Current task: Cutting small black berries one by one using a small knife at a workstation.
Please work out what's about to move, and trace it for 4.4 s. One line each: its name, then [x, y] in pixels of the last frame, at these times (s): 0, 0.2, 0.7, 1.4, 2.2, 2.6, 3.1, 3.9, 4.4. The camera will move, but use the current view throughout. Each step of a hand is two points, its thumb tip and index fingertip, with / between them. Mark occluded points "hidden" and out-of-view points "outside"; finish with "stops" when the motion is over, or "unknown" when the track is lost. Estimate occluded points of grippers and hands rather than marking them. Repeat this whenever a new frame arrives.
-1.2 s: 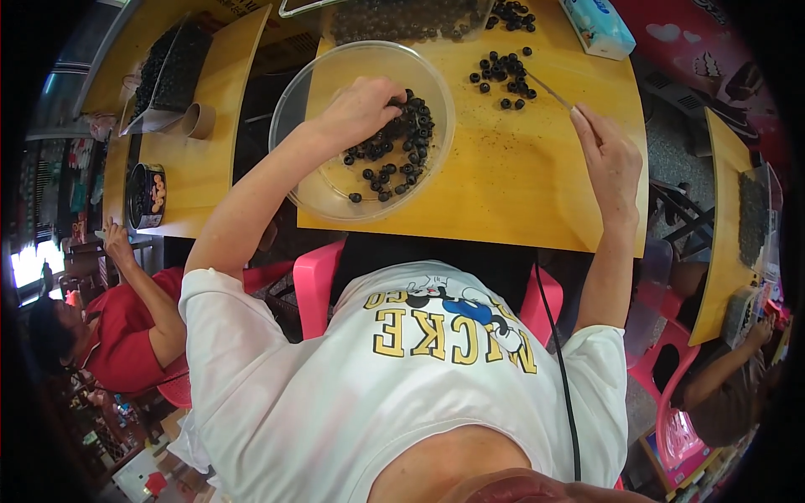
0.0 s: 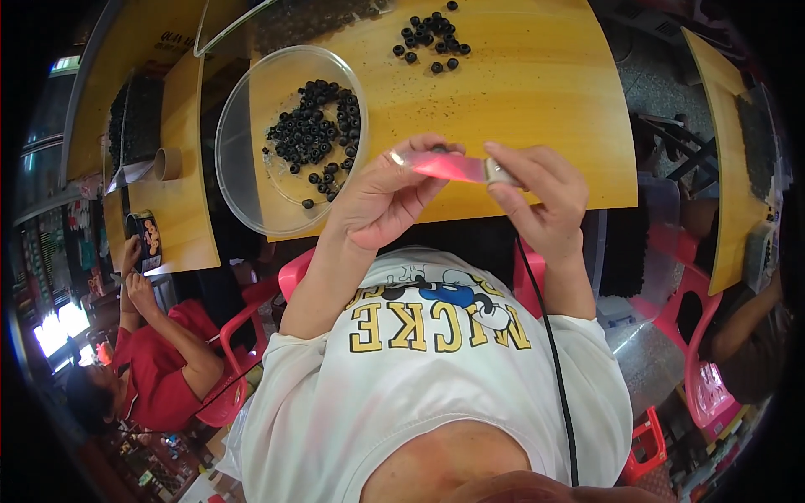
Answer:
small steel knife: [463, 169] [443, 189] [443, 180] [509, 122] [461, 129] [457, 164] [431, 197] [504, 134] [503, 129]
small black berry: [439, 150] [439, 157] [436, 162] [369, 194] [364, 158] [425, 166] [426, 174] [411, 190] hidden
left hand: [423, 156]/[438, 136] [420, 159]/[435, 141] [409, 167]/[427, 148] [349, 193]/[372, 173] [340, 164]/[365, 132] [400, 169]/[422, 150] [405, 164]/[425, 159] [397, 187]/[417, 171] [291, 118]/[299, 115]
right hand: [492, 183]/[495, 146] [472, 206]/[475, 166] [471, 197]/[476, 162] [531, 143]/[531, 124] [487, 149]/[485, 124] [482, 187]/[484, 153] [461, 212]/[464, 177] [527, 156]/[528, 135] [526, 153]/[525, 133]

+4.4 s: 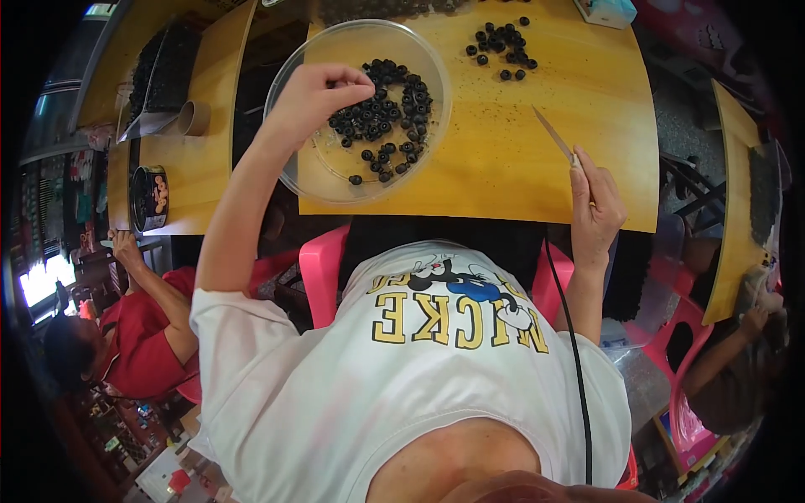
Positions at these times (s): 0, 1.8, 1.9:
small steel knife: [561, 143] [488, 191] [489, 192]
left hand: [365, 86]/[370, 86] [465, 159]/[483, 156] [465, 159]/[483, 156]
right hand: [578, 168]/[579, 151] [510, 212]/[525, 178] [510, 212]/[525, 178]

